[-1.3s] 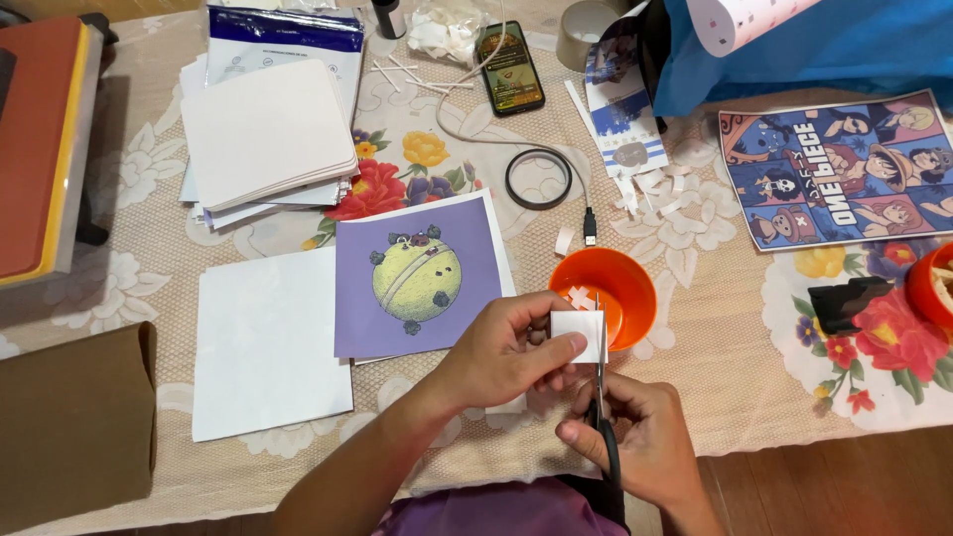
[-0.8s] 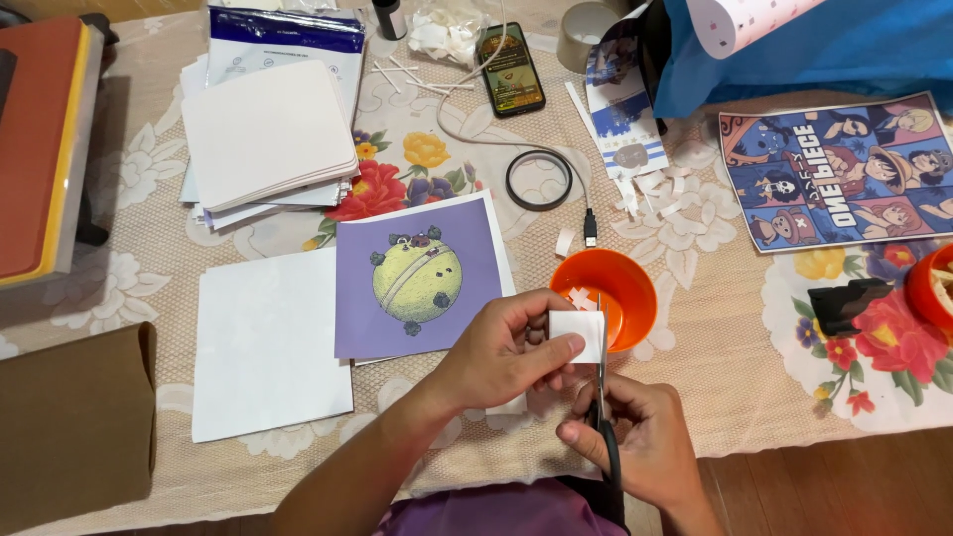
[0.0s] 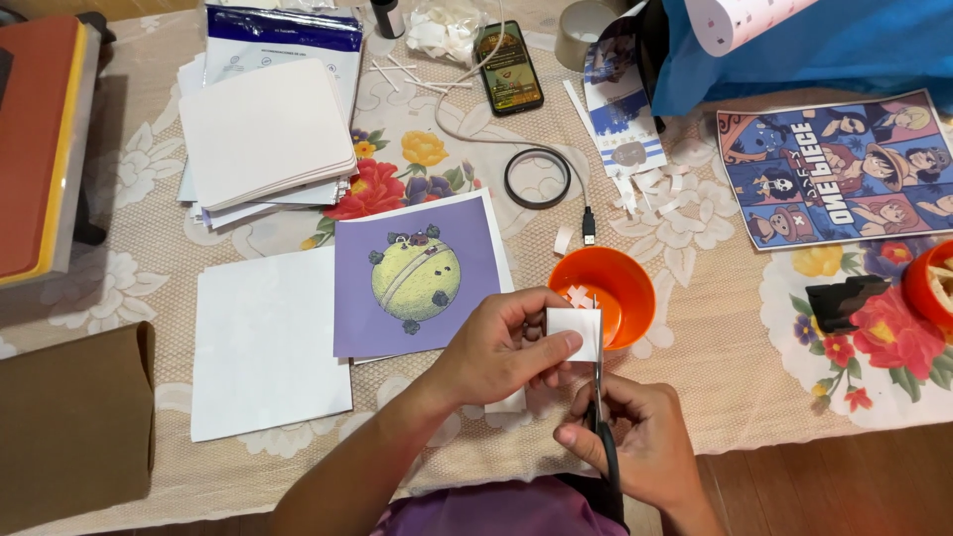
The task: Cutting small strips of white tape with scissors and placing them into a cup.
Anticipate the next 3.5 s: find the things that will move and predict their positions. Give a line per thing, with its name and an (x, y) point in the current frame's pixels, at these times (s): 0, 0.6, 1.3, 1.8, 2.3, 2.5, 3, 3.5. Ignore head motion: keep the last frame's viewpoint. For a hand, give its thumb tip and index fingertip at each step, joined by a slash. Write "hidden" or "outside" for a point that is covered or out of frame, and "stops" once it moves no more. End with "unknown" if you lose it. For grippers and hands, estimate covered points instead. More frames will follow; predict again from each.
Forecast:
right hand: (555, 429)/(577, 426) (554, 429)/(572, 421) (558, 410)/(583, 424) (558, 430)/(573, 432) stops

